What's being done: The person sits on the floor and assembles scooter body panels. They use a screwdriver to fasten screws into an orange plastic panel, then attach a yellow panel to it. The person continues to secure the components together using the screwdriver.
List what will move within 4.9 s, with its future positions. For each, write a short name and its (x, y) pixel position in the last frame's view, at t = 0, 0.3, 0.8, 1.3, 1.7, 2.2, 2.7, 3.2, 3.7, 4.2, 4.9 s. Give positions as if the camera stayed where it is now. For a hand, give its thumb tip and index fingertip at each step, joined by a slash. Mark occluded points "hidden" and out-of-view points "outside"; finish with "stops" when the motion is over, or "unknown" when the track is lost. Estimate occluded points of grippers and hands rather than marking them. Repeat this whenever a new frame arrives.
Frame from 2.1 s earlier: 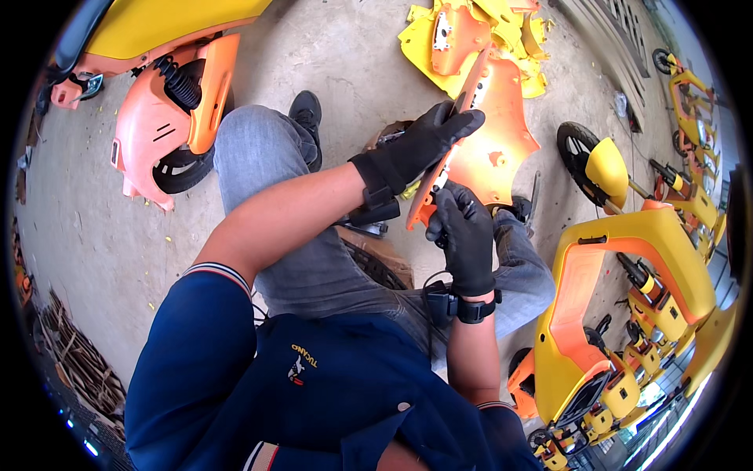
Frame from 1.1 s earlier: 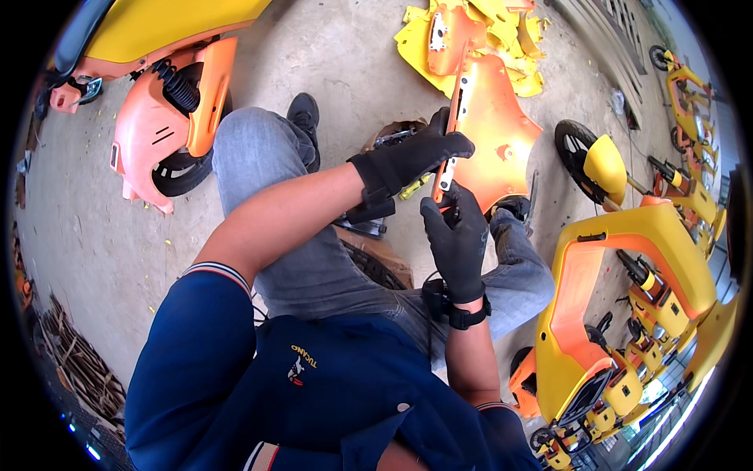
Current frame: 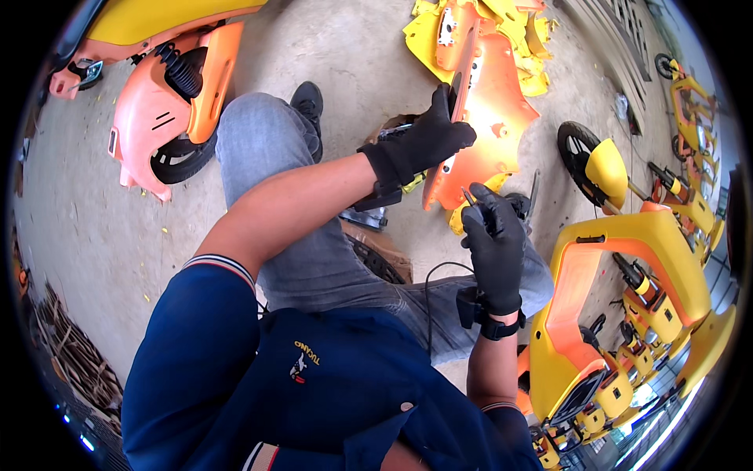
black-handled screwdriver: (478, 208) (476, 198) (470, 192) (470, 189) (465, 184) (468, 175) (469, 173) (472, 172) (466, 172) (467, 172) (473, 173)
left hand: (471, 132)/(460, 95) (471, 133)/(460, 94) (473, 134)/(462, 97) (473, 136)/(462, 98) (474, 136)/(461, 104) (475, 130)/(463, 113) (478, 130)/(462, 116) (480, 133)/(461, 115) (480, 133)/(461, 111) stops
right hand: (469, 217)/(474, 198) (468, 205)/(479, 189) (466, 200)/(474, 186) (468, 200)/(474, 183) (466, 199)/(463, 176) (473, 186)/(467, 168) (475, 185)/(466, 164) (468, 180)/(477, 162) (474, 183)/(466, 161) (473, 190)/(471, 163) (484, 188)/(481, 160)

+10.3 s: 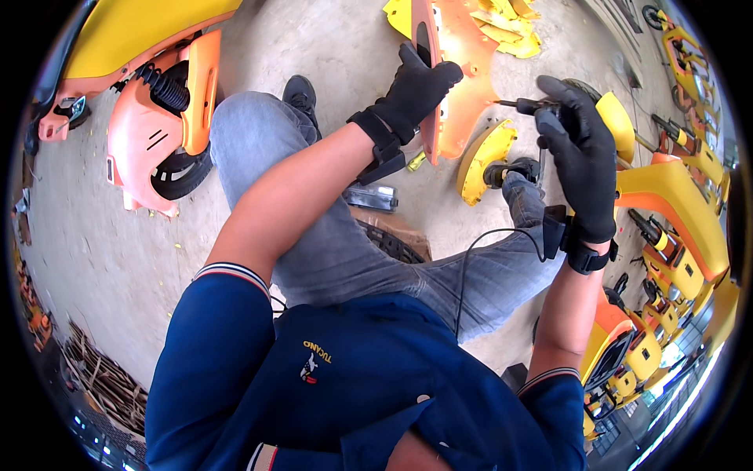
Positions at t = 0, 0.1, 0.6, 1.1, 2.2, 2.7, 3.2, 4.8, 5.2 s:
orange plastic scooter panel: (456, 61) (454, 51) (450, 54) (444, 62) (435, 49) (463, 49) (440, 49) (418, 51) (402, 55)
curved yellow plastic panel: (482, 159) (482, 159) (482, 159) (493, 149) (480, 135) (556, 105) (602, 98) (601, 176) (561, 147)
black-handled screwdriver: (529, 107) (554, 107) hidden hidden hidden hidden hidden hidden hidden
left hand: (459, 69)/(432, 60) (456, 61)/(428, 54) (453, 63)/(421, 55) (443, 70)/(415, 57) (432, 54)/(409, 43) (434, 60)/(436, 47) (401, 66)/(418, 47) (332, 24)/(379, 14) (343, 26)/(386, 15)
right hand: (543, 118)/(540, 86) (568, 114)/(565, 95) (474, 180)/(472, 183) (460, 182)/(459, 182) (473, 174)/(472, 176) (551, 145)/(559, 143) (603, 162)/(608, 160) (639, 221)/(651, 209) (599, 190)/(608, 179)

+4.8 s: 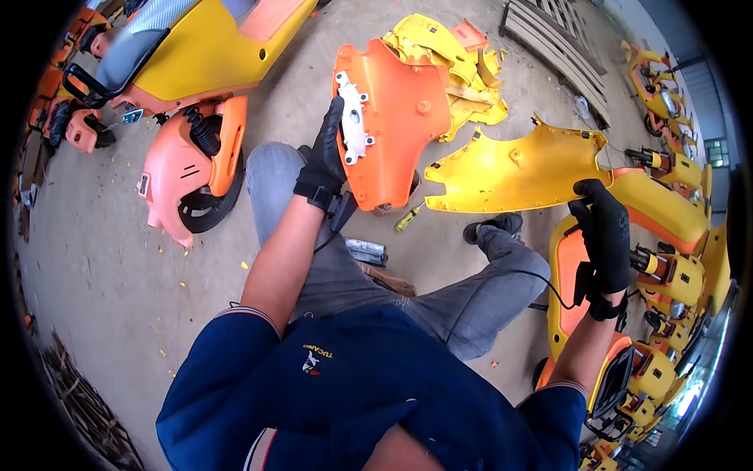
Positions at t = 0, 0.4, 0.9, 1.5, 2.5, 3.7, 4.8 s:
orange plastic scooter panel: (391, 118) (381, 121) (376, 120) (376, 121) (377, 119) (378, 139) (378, 162)
curved yellow plastic panel: (518, 171) (502, 173) (446, 178) (446, 182) (474, 189) (461, 233) (461, 233)
left hand: (336, 100)/(366, 93) (343, 101)/(370, 94) (343, 102)/(365, 95) (347, 105)/(364, 95) (344, 105)/(365, 97) (346, 124)/(363, 122) (360, 135)/(356, 144)
right hand: (578, 207)/(582, 192) (548, 204)/(553, 193) (472, 194)/(475, 187) (470, 194)/(472, 188) (491, 207)/(493, 211) (503, 232)/(501, 236) (511, 229)/(512, 231)

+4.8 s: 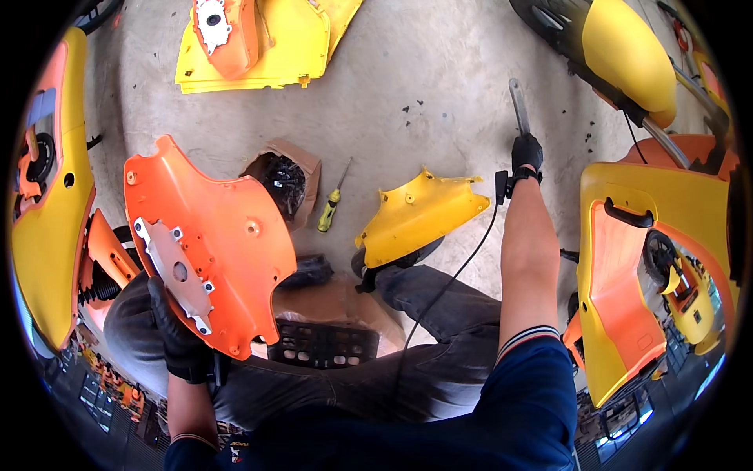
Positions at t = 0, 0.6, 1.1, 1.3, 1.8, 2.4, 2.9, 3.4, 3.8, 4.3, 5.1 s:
orange plastic scooter panel: (209, 241) (215, 239) (216, 239) (219, 240) (175, 250) (159, 281) (166, 308) (166, 299) (201, 285) (174, 296) (109, 270)
curved yellow plastic panel: (421, 215) (421, 215) (421, 215) (421, 215) (421, 215) (442, 199) (435, 202) (396, 193) (169, 469) (163, 402) (175, 403)
long metal wrench: (522, 124) (524, 119) (531, 117) (531, 114) (529, 144) stops
left hand: (149, 284)/(170, 249) (148, 282)/(171, 256) (149, 285)/(173, 259) (148, 280)/(173, 250) (134, 302)/(139, 264) (127, 323)/(133, 279) (141, 330)/(156, 290) (142, 318)/(154, 274) (165, 300)/(187, 253) (155, 305)/(173, 269) (174, 331)/(175, 270)
right hand: (520, 137)/(522, 136) (522, 135)/(521, 130) (521, 132)/(522, 129) (522, 127)/(524, 129) (318, 168)/(316, 160) (394, 192)/(407, 172) (414, 193)/(420, 194) (445, 197)/(442, 197) (388, 443)/(339, 399) (290, 392)/(248, 363) (290, 419)/(295, 383)

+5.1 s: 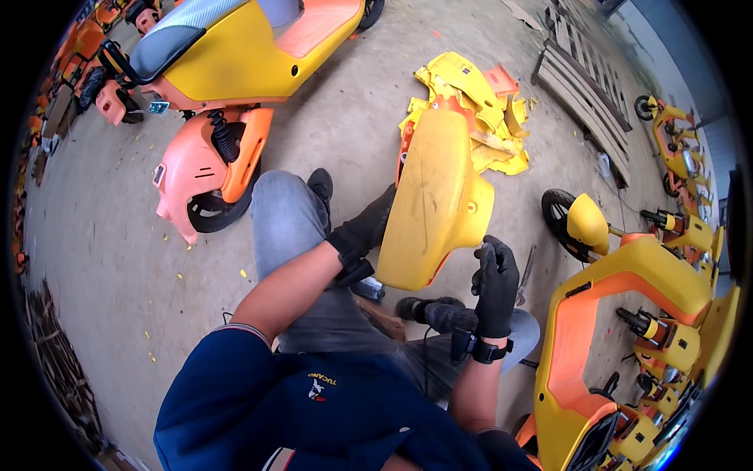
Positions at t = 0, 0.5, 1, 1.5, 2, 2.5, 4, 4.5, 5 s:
orange plastic scooter panel: (407, 141) (429, 194) (435, 221) stops
curved yellow plastic panel: (433, 200) (456, 228) (513, 259) (504, 264) (508, 266) (503, 265) (490, 251) (478, 244) (479, 251)
left hand: (409, 194)/(421, 181) (427, 210)/(421, 183) (413, 188)/(435, 195) (411, 187)/(439, 201) (404, 193)/(437, 212) (402, 187)/(433, 203) (427, 211)/(441, 213) (431, 208)/(445, 213) (433, 208)/(443, 216)
right hand: (485, 247)/(480, 244) (484, 258)/(477, 256) (523, 269)/(497, 253) (502, 268)/(485, 255) (494, 276)/(481, 263) (495, 276)/(484, 262) (482, 274)/(483, 263) (478, 271)/(480, 261) (469, 276)/(475, 264)

